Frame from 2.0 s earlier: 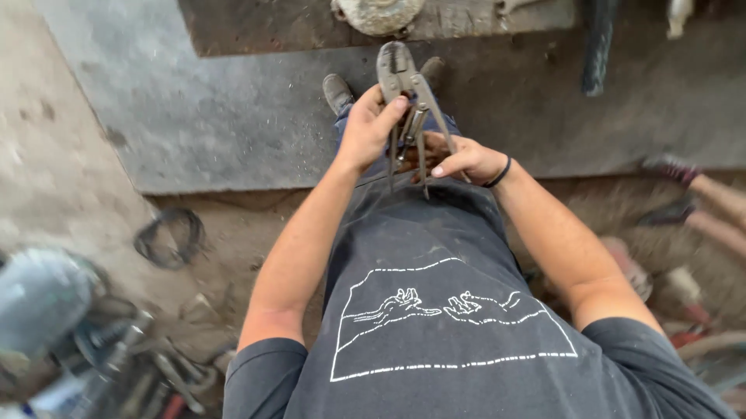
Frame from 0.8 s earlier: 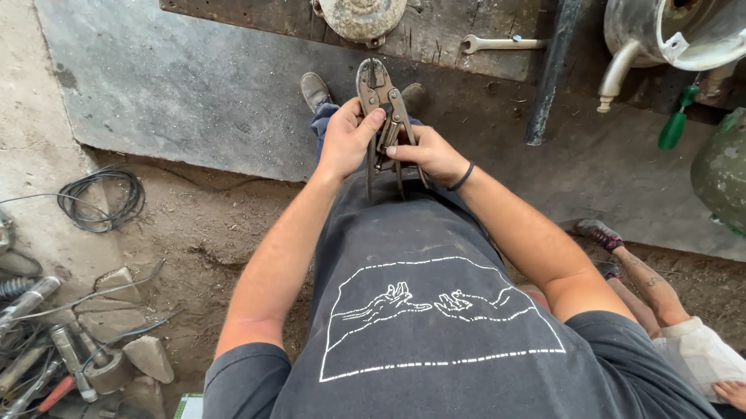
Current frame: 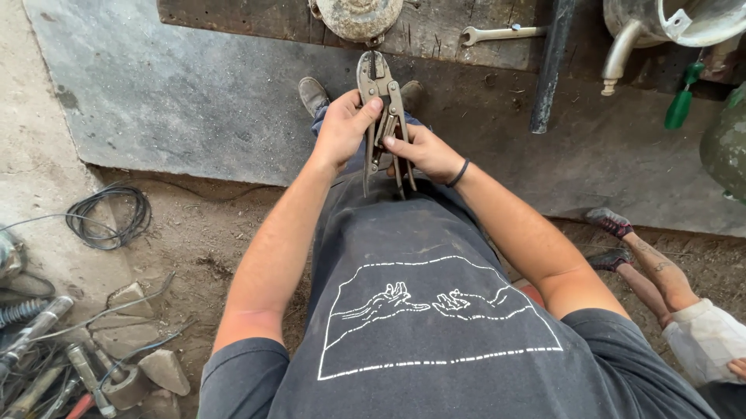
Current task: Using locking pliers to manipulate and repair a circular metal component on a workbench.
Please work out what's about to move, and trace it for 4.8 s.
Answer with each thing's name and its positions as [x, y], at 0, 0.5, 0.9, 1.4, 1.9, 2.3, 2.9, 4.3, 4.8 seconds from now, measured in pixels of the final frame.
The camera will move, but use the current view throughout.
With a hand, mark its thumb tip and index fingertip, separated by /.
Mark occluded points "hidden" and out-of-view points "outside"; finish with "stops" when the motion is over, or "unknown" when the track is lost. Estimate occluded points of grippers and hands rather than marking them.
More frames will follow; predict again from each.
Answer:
metal locking pliers: [382, 107] [385, 99] stops
left hand: [378, 93]/[380, 99] [379, 84]/[383, 93] [380, 84]/[384, 92] [382, 81]/[388, 91] [382, 78]/[386, 88] [382, 79]/[386, 90] [381, 83]/[386, 91] [381, 78]/[387, 92] [404, 96]/[417, 102]
right hand: [383, 137]/[382, 142] [404, 125]/[391, 129] [400, 126]/[378, 129] [385, 133]/[383, 128] [375, 129]/[382, 125] [376, 127]/[380, 127] [407, 125]/[367, 140] [392, 132]/[370, 131] [392, 125]/[362, 142]

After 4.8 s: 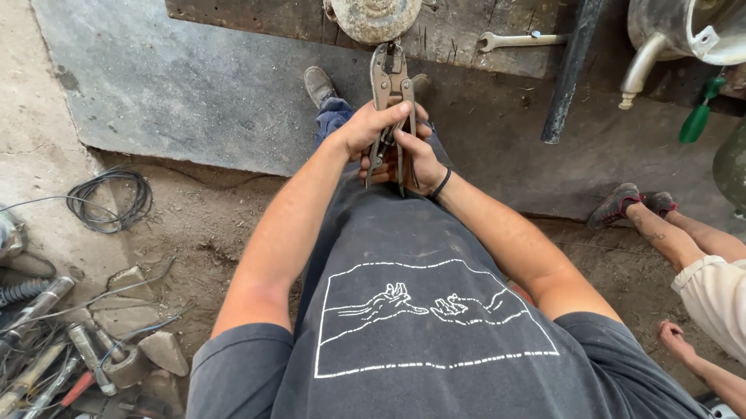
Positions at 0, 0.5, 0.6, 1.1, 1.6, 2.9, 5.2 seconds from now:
metal locking pliers: [393, 99] [391, 95] [391, 92] [394, 99] [395, 98] [397, 98] [415, 81]
round metal cover with center hole: [374, 8] [374, 8] [374, 8] [374, 8] [374, 8] outside hidden
left hand: [410, 101]/[423, 106] [408, 89]/[423, 104] [408, 88]/[422, 102] [426, 72]/[421, 90] [412, 73]/[430, 95] outside unknown
right hand: [397, 127]/[366, 142] [385, 134]/[385, 138] [382, 132]/[385, 132] [376, 124]/[381, 110] [402, 125]/[367, 134] [387, 105]/[377, 132] [426, 98]/[415, 131]

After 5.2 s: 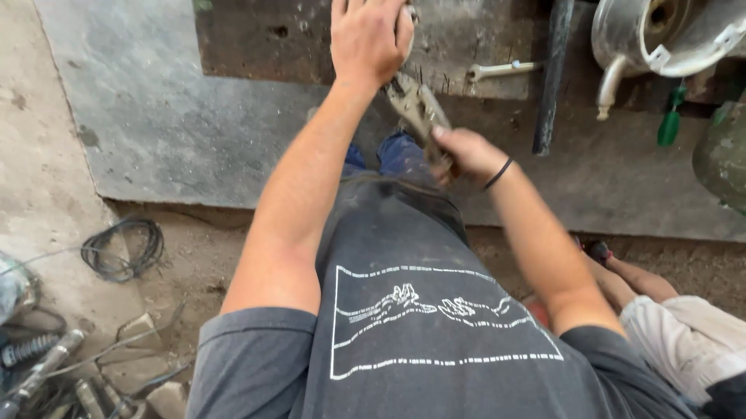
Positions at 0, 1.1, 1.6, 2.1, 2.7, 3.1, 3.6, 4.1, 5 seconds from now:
metal locking pliers: [422, 115] [402, 129] [402, 132] [417, 129] [389, 120] [399, 119] [463, 20] hidden hidden
round metal cover with center hole: hidden [380, 27] [380, 31] [375, 27] [369, 22] [369, 22] [369, 22] [370, 20] [308, 34]
right hand: [433, 129]/[424, 158] [413, 152]/[407, 165] [408, 174]/[412, 178] [424, 160]/[408, 162] [392, 153]/[390, 169] [419, 161]/[404, 148] [456, 59]/[477, 29] [372, 49]/[386, 66] [329, 83]/[340, 79]

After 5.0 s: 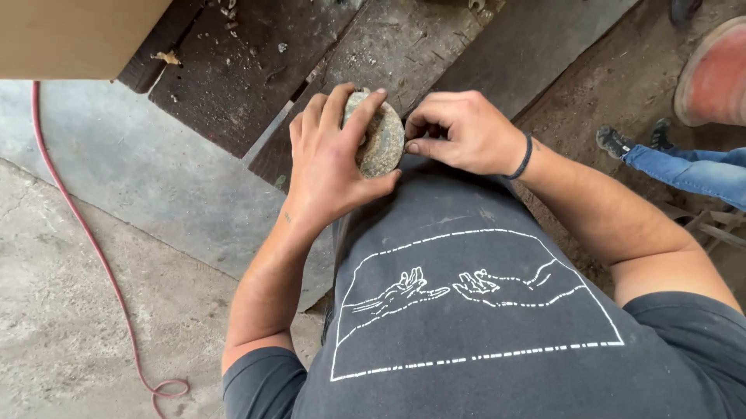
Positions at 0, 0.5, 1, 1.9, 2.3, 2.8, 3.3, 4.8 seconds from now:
metal locking pliers: hidden hidden outside [444, 107] [436, 112] [433, 111] [430, 108] [447, 79]
round metal cover with center hole: [367, 134] [351, 100] [348, 94] [349, 98] [348, 103] [347, 103] [345, 98] [355, 90]
left hand: [394, 175]/[379, 92] [376, 129]/[359, 62] [376, 122]/[334, 64] [375, 123]/[334, 68] [375, 126]/[332, 72] [375, 126]/[336, 64] [373, 127]/[338, 65] [384, 123]/[349, 57]

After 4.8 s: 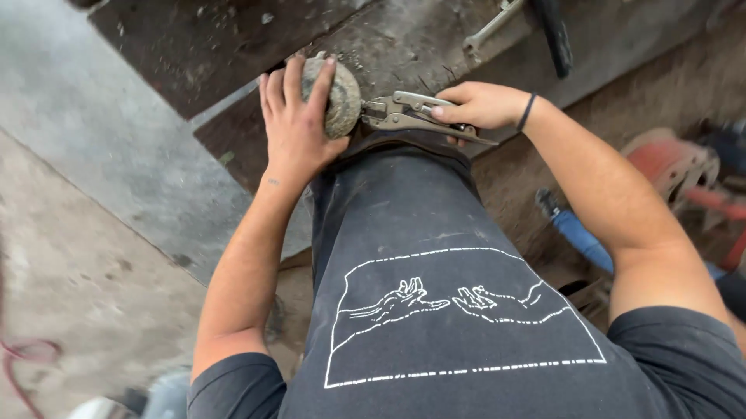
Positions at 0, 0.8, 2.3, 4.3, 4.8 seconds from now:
metal locking pliers: [417, 116] [415, 110] [437, 149] [399, 136] [413, 103]
round metal cover with center hole: [326, 98] [330, 101] hidden [326, 115] hidden
right hand: [431, 115]/[439, 126] [433, 131]/[453, 92] [484, 150]/[457, 152] [416, 145]/[414, 176] [437, 100]/[446, 114]

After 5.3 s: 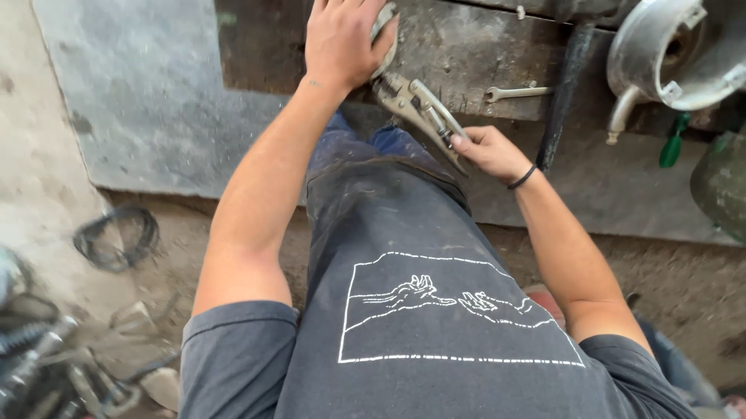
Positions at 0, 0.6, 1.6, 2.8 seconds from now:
metal locking pliers: [420, 112] [355, 136] [334, 134] [284, 101]
right hand: [452, 139]/[461, 155] [360, 177]/[355, 192] [340, 181]/[340, 159] [256, 141]/[249, 117]

